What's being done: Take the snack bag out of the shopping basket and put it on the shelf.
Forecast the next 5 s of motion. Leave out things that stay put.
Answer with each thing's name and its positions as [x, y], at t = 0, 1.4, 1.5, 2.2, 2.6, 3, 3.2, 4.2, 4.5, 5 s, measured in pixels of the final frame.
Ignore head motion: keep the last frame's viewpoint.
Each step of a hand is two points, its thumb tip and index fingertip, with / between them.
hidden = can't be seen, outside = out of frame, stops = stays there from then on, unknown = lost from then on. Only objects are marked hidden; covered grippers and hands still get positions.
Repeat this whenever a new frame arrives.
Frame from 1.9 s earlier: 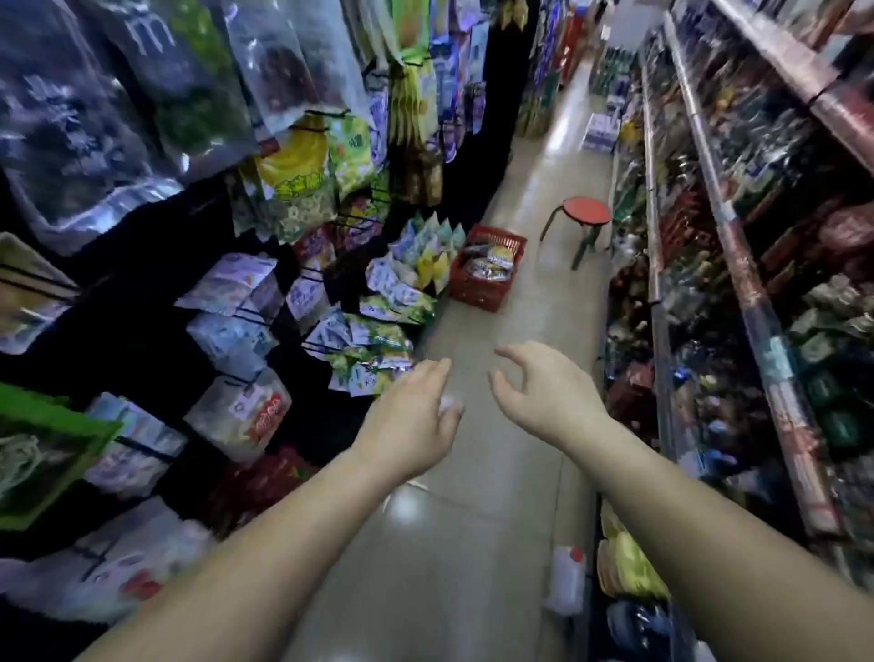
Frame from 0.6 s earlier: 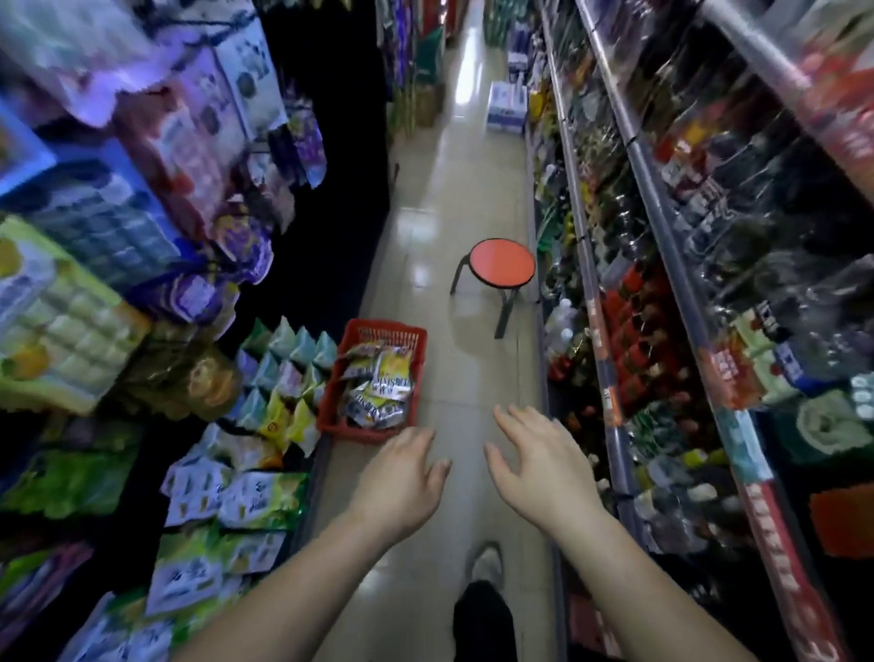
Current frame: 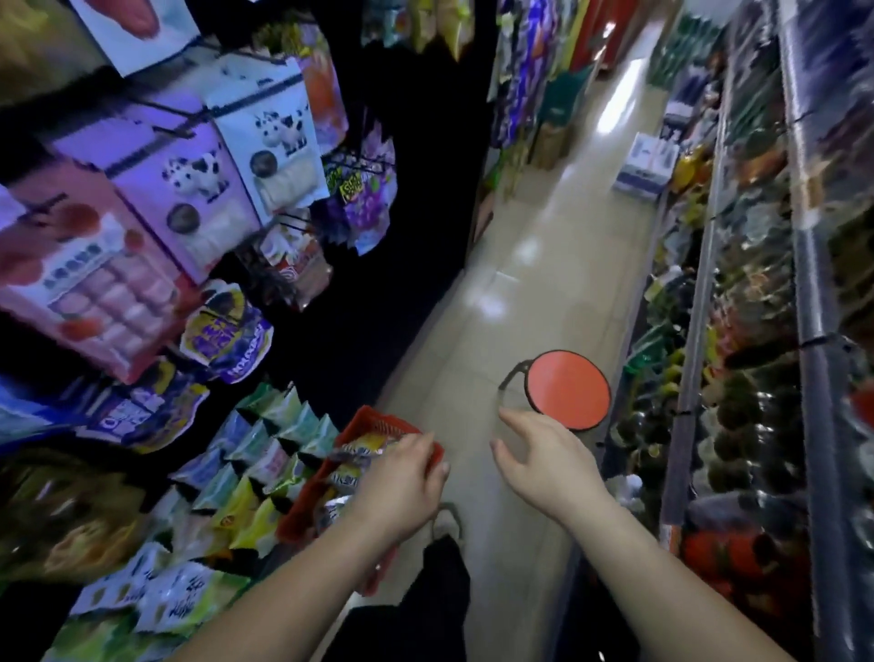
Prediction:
pair of silver and yellow snack bags: hidden [377, 504] [377, 504] [377, 504] [377, 504] [379, 490] [381, 493] [403, 466] [398, 412] [381, 337]
silver and yellow snack bag: hidden [362, 453] [362, 453] [362, 453] [362, 453] [365, 456] [367, 454] [386, 435] [393, 383] [390, 320]
left hand: [445, 463]/[431, 433] [412, 406]/[391, 418] [408, 419]/[389, 431] [408, 435]/[395, 452] [383, 482]/[373, 504] [376, 504]/[360, 506] [373, 504]/[351, 540] [390, 470]/[382, 463] [384, 414]/[373, 413] [380, 339]/[364, 339]
right hand: [498, 438]/[502, 409] [390, 383]/[369, 388] [386, 399]/[367, 403] [404, 406]/[387, 412] [367, 454]/[352, 456] [361, 469]/[336, 498] [358, 475]/[341, 486] [367, 440]/[366, 438] [374, 371]/[370, 372] [384, 300]/[373, 293]

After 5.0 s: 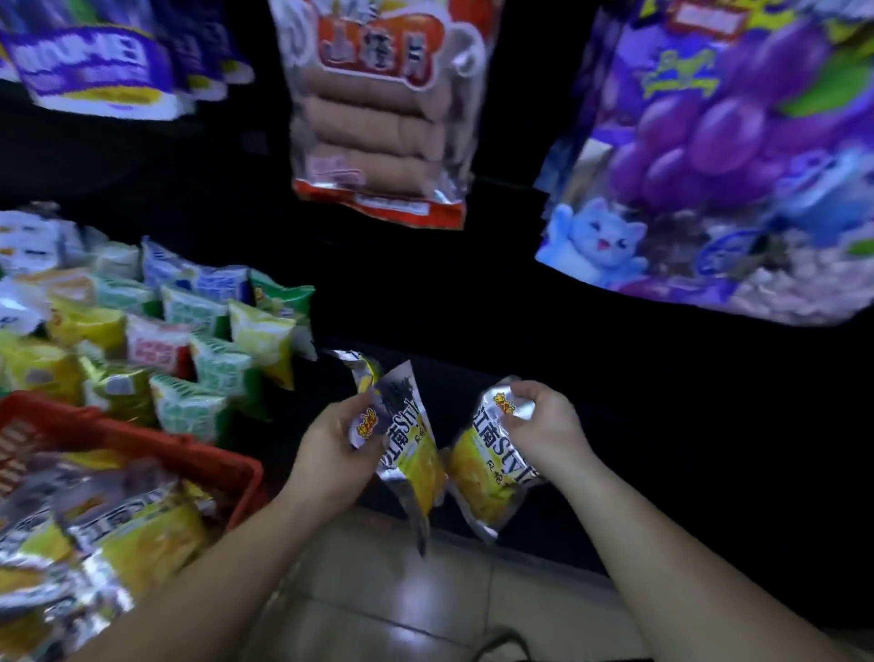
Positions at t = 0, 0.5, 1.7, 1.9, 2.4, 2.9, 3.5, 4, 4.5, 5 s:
pair of silver and yellow snack bags: [403, 444] [456, 443] [414, 403] stops
silver and yellow snack bag: [489, 461] [611, 447] hidden hidden hidden hidden hidden hidden hidden hidden
bunch of silver and yellow snack bags: hidden hidden outside outside outside outside [5, 550] outside [5, 567] outside
silver and yellow snack bag: hidden hidden [136, 550] [136, 550] [121, 552] [127, 555] [131, 552] [129, 555] [124, 548] outside
left hand: [381, 439]/[372, 399] [438, 489]/[430, 455] outside [16, 537]/outside [33, 555]/outside outside outside outside outside outside
right hand: [503, 414]/[512, 384] [535, 442]/[547, 413] [72, 521]/[27, 488] [64, 529]/[43, 482] [38, 529]/[42, 515] [37, 538]/[41, 479] [54, 530]/[60, 503] [78, 512]/[65, 503] [78, 507]/[88, 504] outside

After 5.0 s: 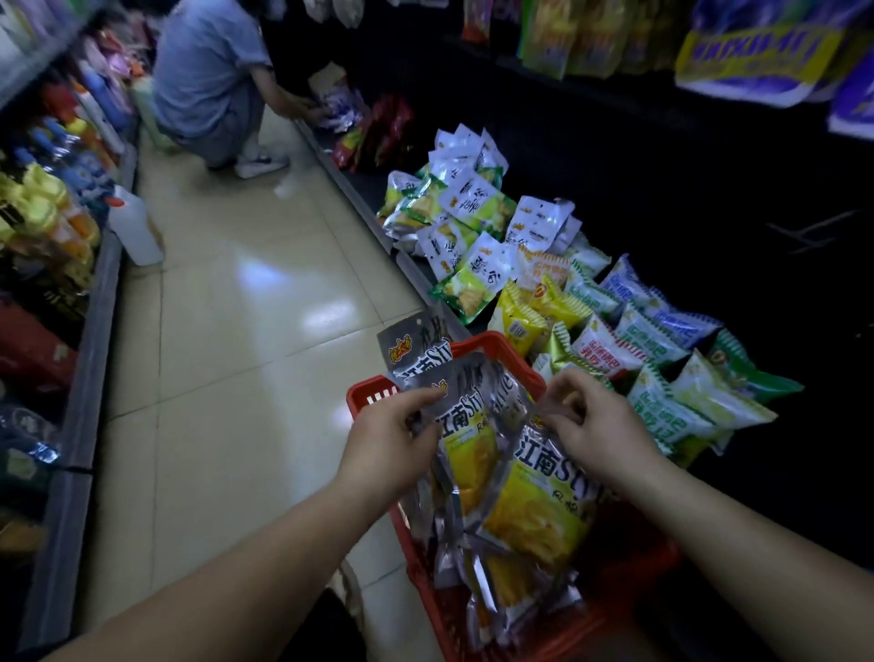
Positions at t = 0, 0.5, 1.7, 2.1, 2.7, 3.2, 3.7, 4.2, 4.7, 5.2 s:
bunch of silver and yellow snack bags: [457, 437] [625, 529] outside outside outside hidden hidden hidden hidden hidden
silver and yellow snack bag: [541, 498] outside outside outside hidden hidden hidden hidden hidden hidden
bunch of silver and yellow snack bags: hidden hidden hidden hidden [460, 489] [460, 489] [460, 489] [453, 499] [462, 512] [482, 520]
silver and yellow snack bag: hidden hidden hidden hidden [495, 553] [495, 553] [495, 553] [494, 552] [512, 543] [518, 515]
left hand: [435, 419]/[441, 386] [639, 518]/[631, 479] outside [704, 657]/[688, 624] [495, 594]/[488, 605] [458, 510]/[441, 452] [464, 498]/[449, 442] [462, 498]/[438, 434] [473, 485]/[455, 436] [462, 493]/[472, 470]
right hand: [546, 410]/[548, 401] outside outside outside [519, 535]/[528, 533] [500, 514]/[508, 478] [481, 524]/[496, 477] [478, 532]/[495, 482] [493, 521]/[503, 482] [520, 485]/[525, 460]

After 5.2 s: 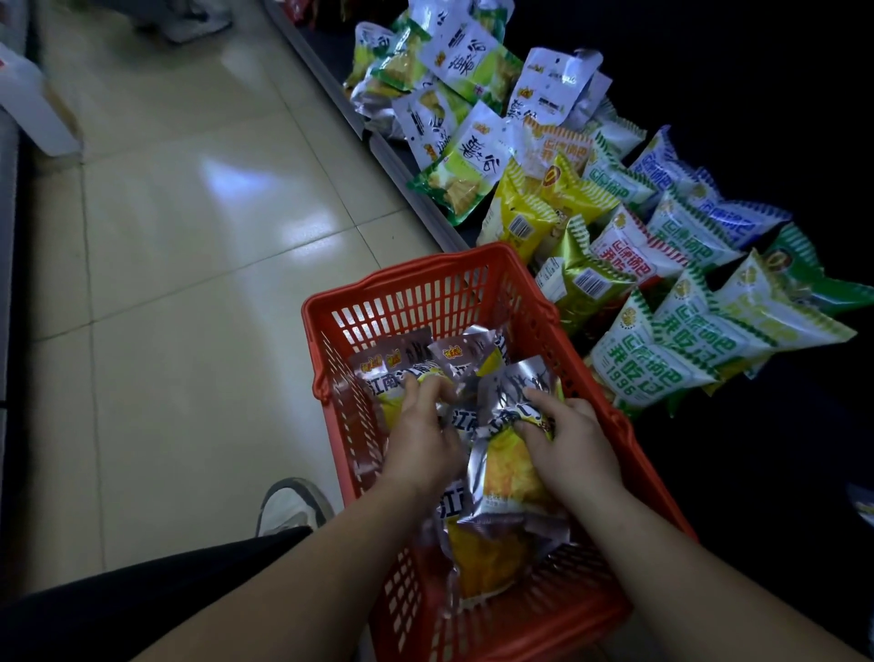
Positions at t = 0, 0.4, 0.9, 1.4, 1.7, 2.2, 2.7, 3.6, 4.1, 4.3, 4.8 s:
bunch of silver and yellow snack bags: [471, 471] [474, 471] [461, 484] [473, 575] outside outside outside outside stops
silver and yellow snack bag: [516, 457] [521, 458] [523, 469] [728, 535] outside outside hidden hidden hidden hidden hidden
left hand: [447, 430]/[460, 404] [464, 432]/[487, 412] [440, 434]/[460, 388] [420, 358]/[491, 300] [629, 460]/[708, 400] outside outside [672, 625]/[646, 574] [437, 546]/[430, 497] [434, 470]/[409, 437] [453, 415]/[407, 380]
right hand: [518, 420]/[525, 390] [522, 418]/[533, 391] [519, 423]/[527, 392] [656, 394]/[668, 328] outside outside outside outside/[865, 658] [476, 482]/[481, 466] [465, 460]/[480, 416] [468, 446]/[484, 413]

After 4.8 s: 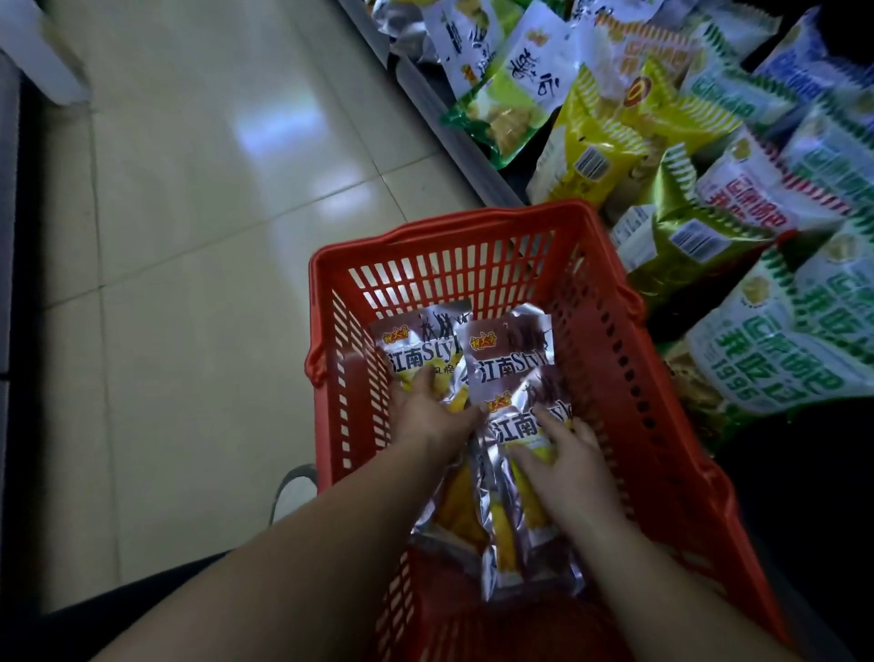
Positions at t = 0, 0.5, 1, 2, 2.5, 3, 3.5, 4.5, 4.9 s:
bunch of silver and yellow snack bags: [485, 444] [490, 452] [492, 460] [477, 473] [526, 605] hidden hidden hidden hidden
left hand: [492, 407]/[436, 359] [483, 414]/[465, 379] [497, 445]/[473, 398] [453, 414]/[459, 397] [476, 430]/[498, 400] outside unknown
right hand: [510, 446]/[530, 403] [488, 476]/[508, 429] [533, 482]/[542, 417] [560, 463]/[553, 386] [692, 490]/[623, 386] unknown

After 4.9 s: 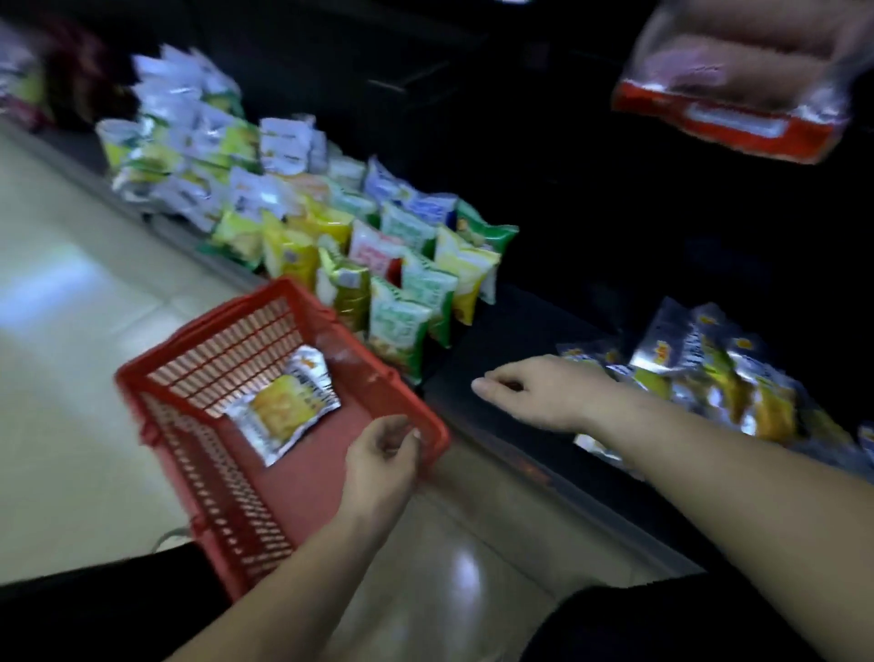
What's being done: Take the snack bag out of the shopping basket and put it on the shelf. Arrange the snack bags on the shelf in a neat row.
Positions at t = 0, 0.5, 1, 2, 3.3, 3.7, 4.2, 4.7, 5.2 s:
silver and yellow snack bag: [284, 404] [284, 404] [329, 452] [376, 319] [576, 350] [575, 355] [575, 347] [649, 380] [559, 358]
left hand: [415, 434]/[414, 426] [295, 393]/[290, 400] [312, 416]/[286, 401] [302, 231]/[300, 225] [543, 288]/[548, 226] [529, 275]/[534, 241] [529, 265]/[534, 218] [612, 322]/[623, 267] [545, 323]/[555, 286]
right hand: [470, 378]/[480, 383] [283, 364]/[298, 384] [311, 367]/[327, 388] [418, 252]/[430, 216] [618, 272]/[653, 204] [609, 277]/[632, 214] [613, 267]/[617, 235] [708, 354]/[749, 265] [616, 352]/[618, 289]

